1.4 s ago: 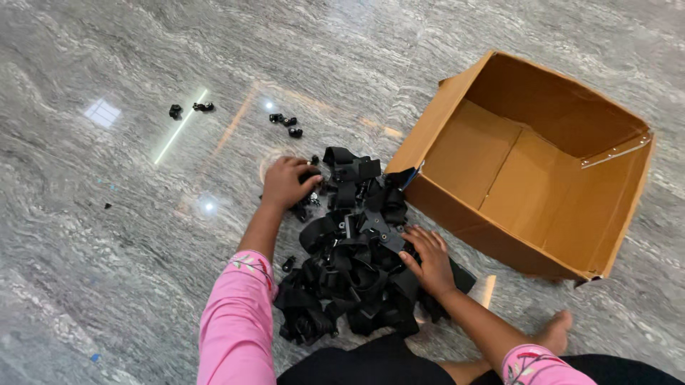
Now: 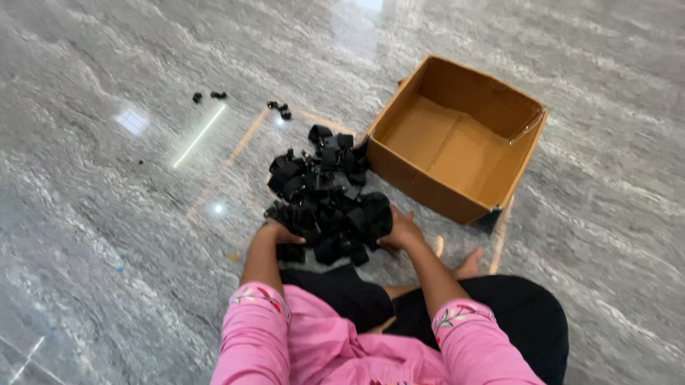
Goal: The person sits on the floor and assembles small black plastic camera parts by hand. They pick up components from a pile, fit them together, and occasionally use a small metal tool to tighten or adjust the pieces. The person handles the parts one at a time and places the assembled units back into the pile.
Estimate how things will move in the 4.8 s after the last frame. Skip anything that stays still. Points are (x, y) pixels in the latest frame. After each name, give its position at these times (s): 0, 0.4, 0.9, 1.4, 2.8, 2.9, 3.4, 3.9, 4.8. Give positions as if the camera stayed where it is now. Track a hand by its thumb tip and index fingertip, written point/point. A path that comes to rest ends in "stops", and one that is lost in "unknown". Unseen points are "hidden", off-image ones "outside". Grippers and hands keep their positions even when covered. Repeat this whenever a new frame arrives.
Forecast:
pile of black straps and mounts: (330, 205) (312, 184) (301, 157) stops
black head strap with mounting plate: hidden hidden hidden hidden hidden hidden (359, 215) (358, 200) (387, 194)
black phone clamp: hidden hidden hidden hidden hidden hidden (351, 197) (355, 178) (478, 161)
left hand: (306, 245)/(277, 217) (314, 225)/(292, 208) (363, 316)/(355, 294) (341, 354)/(336, 343) (389, 318)/(379, 302) (374, 233)/(365, 223) (349, 206)/(342, 192) (347, 183)/(341, 176) (342, 196)/(345, 186)
right hand: (380, 246)/(395, 205) (357, 205)/(362, 191) (362, 213)/(360, 198) (454, 366)/(446, 346) (384, 210)/(392, 199) (372, 216)/(381, 207) (366, 227)/(373, 218) (358, 205)/(365, 172) (448, 175)/(446, 154)

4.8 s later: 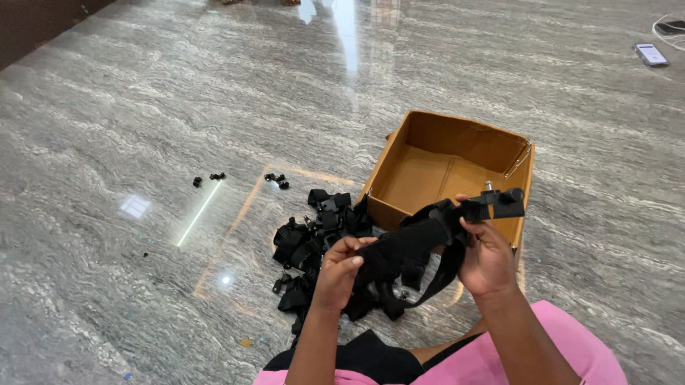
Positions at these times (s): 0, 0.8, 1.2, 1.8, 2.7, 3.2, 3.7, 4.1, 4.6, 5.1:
black head strap with mounting plate: (407, 251) (419, 294) (392, 264) (399, 246) (400, 242) (411, 265) (415, 281) (423, 274) (380, 246) (375, 237)
black phone clamp: (495, 204) (510, 268) (492, 245) (482, 205) (446, 212) (446, 215) (434, 231) (493, 233) (471, 209) (466, 219)
left hand: (361, 261)/(362, 249) (403, 303)/(428, 272) (336, 289)/(372, 254) (363, 256)/(371, 260) (358, 242)/(363, 233) (356, 236)/(387, 231) (258, 242)/(283, 214) (385, 293)/(395, 289) (297, 241)/(305, 226) (301, 242)/(308, 215)
right hand: (466, 223)/(459, 200) (494, 278)/(455, 280) (447, 238)/(443, 227) (465, 203)/(463, 201) (436, 214)/(429, 217) (428, 221)/(418, 214) (404, 251)/(400, 214) (451, 244)/(455, 200) (457, 210)/(453, 208) (457, 214)/(451, 210)

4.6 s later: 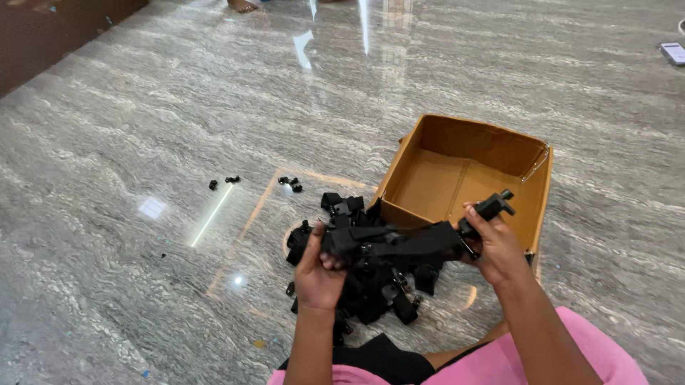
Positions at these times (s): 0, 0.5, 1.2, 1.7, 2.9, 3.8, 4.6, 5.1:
black head strap with mounting plate: (394, 246) (389, 236) (428, 272) (392, 254) (429, 310) (437, 347) (436, 317) (418, 311)
black phone clamp: (487, 210) (482, 219) (503, 226) (486, 221) (475, 251) (446, 286) (463, 277) (430, 264)
left hand: (312, 239)/(320, 225) (315, 240)/(323, 214) (380, 265)/(394, 246) (337, 242)/(338, 221) (442, 301)/(426, 278) (419, 280)/(446, 296) (418, 286)/(433, 287) (397, 273)/(401, 268)
right hand: (472, 210)/(468, 209) (472, 215)/(466, 210) (503, 214)/(487, 196) (485, 212)/(477, 204) (457, 257)/(462, 235) (431, 310)/(428, 273) (446, 272)/(442, 277) (452, 236)/(437, 226)

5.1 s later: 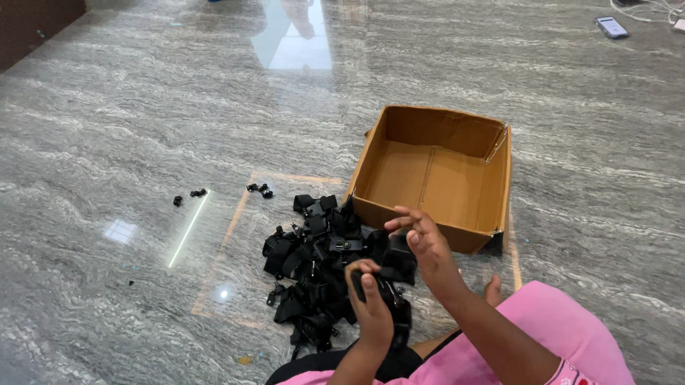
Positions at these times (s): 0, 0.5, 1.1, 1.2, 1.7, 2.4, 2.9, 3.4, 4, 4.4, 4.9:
black head strap with mounting plate: (391, 308) (359, 285) (370, 286) (370, 287) (373, 294) (410, 300) (542, 366) (547, 378) (523, 364) (527, 354) (515, 356)
black phone clamp: (398, 260) (366, 236) (366, 227) (363, 227) (372, 234) (392, 228) (573, 279) (556, 301) (548, 308) (517, 284) (486, 284)
left hand: (367, 273)/(371, 267) (388, 285)/(342, 266) (397, 282)/(354, 265) (393, 286)/(353, 266) (384, 279)/(355, 265) (411, 288)/(394, 274) (531, 344)/(525, 320) (539, 366)/(518, 338) (508, 347)/(494, 333) (501, 344)/(490, 306) (488, 347)/(479, 287)
right hand: (413, 231)/(399, 222) (376, 253)/(379, 280) (384, 256)/(383, 275) (383, 262)/(388, 277) (376, 277)/(391, 278) (418, 255)/(430, 269) (585, 333)/(613, 348) (588, 371)/(630, 382) (570, 373)/(602, 375) (562, 361)/(576, 345) (542, 357)/(550, 341)

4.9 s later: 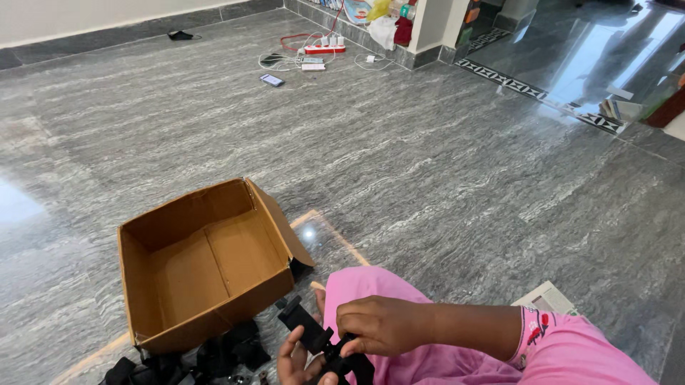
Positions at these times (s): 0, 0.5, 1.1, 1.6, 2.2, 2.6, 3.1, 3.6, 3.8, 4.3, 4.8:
black head strap with mounting plate: (348, 367) (339, 382) (352, 384) outside outside outside outside outside outside outside outside
black phone clamp: (304, 325) (310, 327) (297, 332) (239, 346) outside outside outside outside outside outside outside
left hand: (337, 373)/(302, 331) (311, 360)/(295, 320) (315, 355)/(310, 323) (252, 367)/(251, 340) outside outside outside outside outside outside outside
right hand: (348, 362)/(348, 340) outside/(342, 356) (344, 380)/(339, 354) (409, 83)/(417, 85) outside/(228, 362) outside/(222, 380) outside outside outside outside outside

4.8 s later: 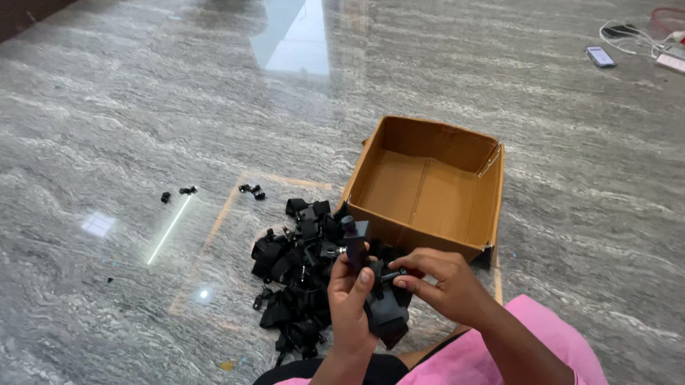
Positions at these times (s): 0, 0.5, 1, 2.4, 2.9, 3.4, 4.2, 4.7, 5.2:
black head strap with mounting plate: (386, 312) (399, 317) (407, 308) hidden hidden hidden (369, 303) (378, 304) (394, 312)
black phone clamp: (356, 245) (363, 249) (367, 246) hidden hidden (364, 248) (313, 236) (343, 247) (300, 281)
small black thumb screw: (394, 275) (404, 278) (408, 272) outside hidden hidden hidden hidden hidden
left hand: (364, 271)/(362, 249) (375, 270)/(374, 251) (378, 265)/(377, 247) unknown
right hand: (399, 283)/(394, 267) (417, 286)/(412, 274) (425, 284)/(418, 275) outside outside outside (401, 272)/(404, 280) (389, 294)/(396, 309) (400, 287)/(404, 300)

